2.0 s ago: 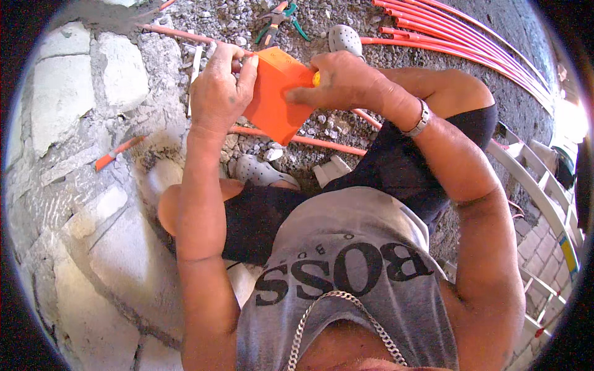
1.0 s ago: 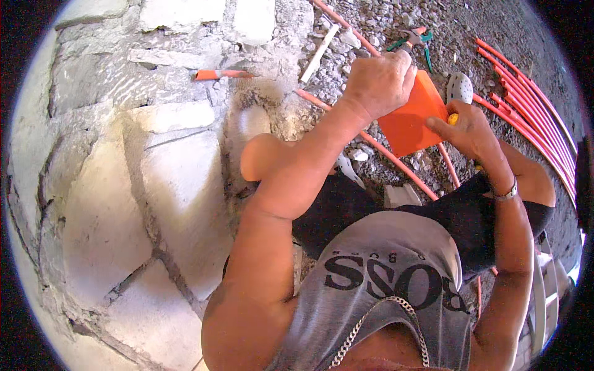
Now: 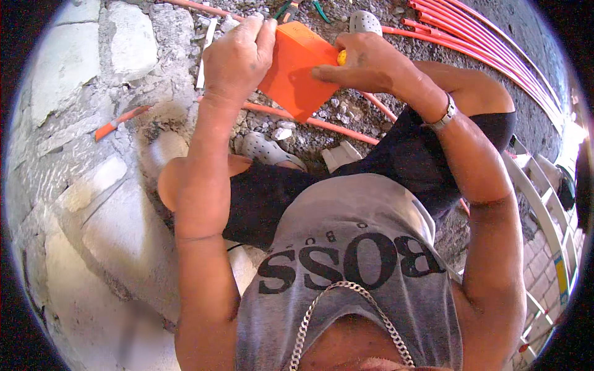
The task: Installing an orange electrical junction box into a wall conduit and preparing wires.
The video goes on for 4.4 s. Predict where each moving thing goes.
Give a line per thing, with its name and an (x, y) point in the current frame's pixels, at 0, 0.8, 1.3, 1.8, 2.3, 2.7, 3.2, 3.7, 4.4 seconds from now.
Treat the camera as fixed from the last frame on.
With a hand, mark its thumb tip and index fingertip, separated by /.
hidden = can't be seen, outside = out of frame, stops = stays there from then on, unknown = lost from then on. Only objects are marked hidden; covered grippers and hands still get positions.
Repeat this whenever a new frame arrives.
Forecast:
orange junction box: (297, 69) (305, 28) (274, 36) (77, 119) (72, 141) (86, 150) (135, 170) (120, 170) (152, 146)
orange square box lid: (296, 76) (293, 29) (295, 31) (137, 78) (130, 117) (133, 96) (208, 111) (256, 124) (280, 59)
yellow and black screwdriver: (342, 58) (399, 76) (385, 73) (162, 65) (104, 85) (118, 81) (193, 95) (272, 75) (230, 62)
left hand: (278, 27)/(264, 33) (279, 57)/(278, 53) (223, 44)/(236, 28) (102, 145)/(68, 151) (96, 152)/(69, 178) (110, 153)/(67, 168) (134, 207)/(98, 133) (84, 214)/(91, 149) (84, 196)/(117, 110)
right hand: (321, 78)/(344, 59) (341, 21)/(363, 47) (312, 16)/(316, 31) (82, 84)/(119, 70) (54, 117)/(89, 105) (58, 119)/(93, 110) (100, 115)/(150, 118) (198, 61)/(213, 69) (167, 110)/(175, 100)

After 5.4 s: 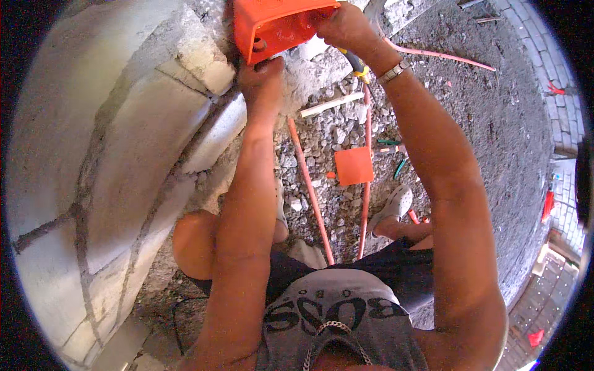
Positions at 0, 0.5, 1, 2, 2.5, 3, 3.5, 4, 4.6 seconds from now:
orange junction box: (278, 23) (264, 29) (259, 25) (258, 29) (259, 30) (254, 27) (250, 32) (260, 31) (258, 34)
yellow and black screwdriver: (358, 67) hidden hidden (349, 80) (357, 157) (285, 100) (275, 96) (265, 107) (256, 119)
left hand: (277, 61)/(267, 46) (255, 55)/(258, 54) (232, 54)/(250, 46) (229, 50)/(247, 37) (207, 50)/(234, 44) (207, 43)/(235, 32) (208, 52)/(237, 40) (268, 20)/(247, 2) (262, 30)/(262, 8)
right hand: (310, 14)/(318, 19) (293, 11)/(298, 8) (280, 10)/(291, 6) (290, 33)/(294, 25) (342, 111)/(342, 115) (271, 44)/(272, 59) (266, 47)/(262, 50) (252, 66)/(260, 68) (252, 64)/(246, 73)

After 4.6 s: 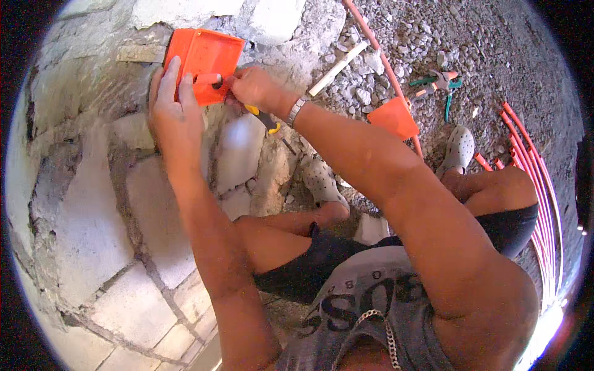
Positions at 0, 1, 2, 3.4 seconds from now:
orange junction box: (203, 66) (204, 65) (209, 55) (190, 70)
yellow and black screwdriver: (266, 122) (294, 130) (407, 172) (381, 201)
left hand: (184, 77)/(174, 60) (195, 59)/(181, 55) (193, 49)/(179, 40) (175, 55)/(165, 51)
right hand: (228, 82)/(232, 90) (246, 94)/(255, 105) (393, 147)/(396, 140) (416, 163)/(415, 131)

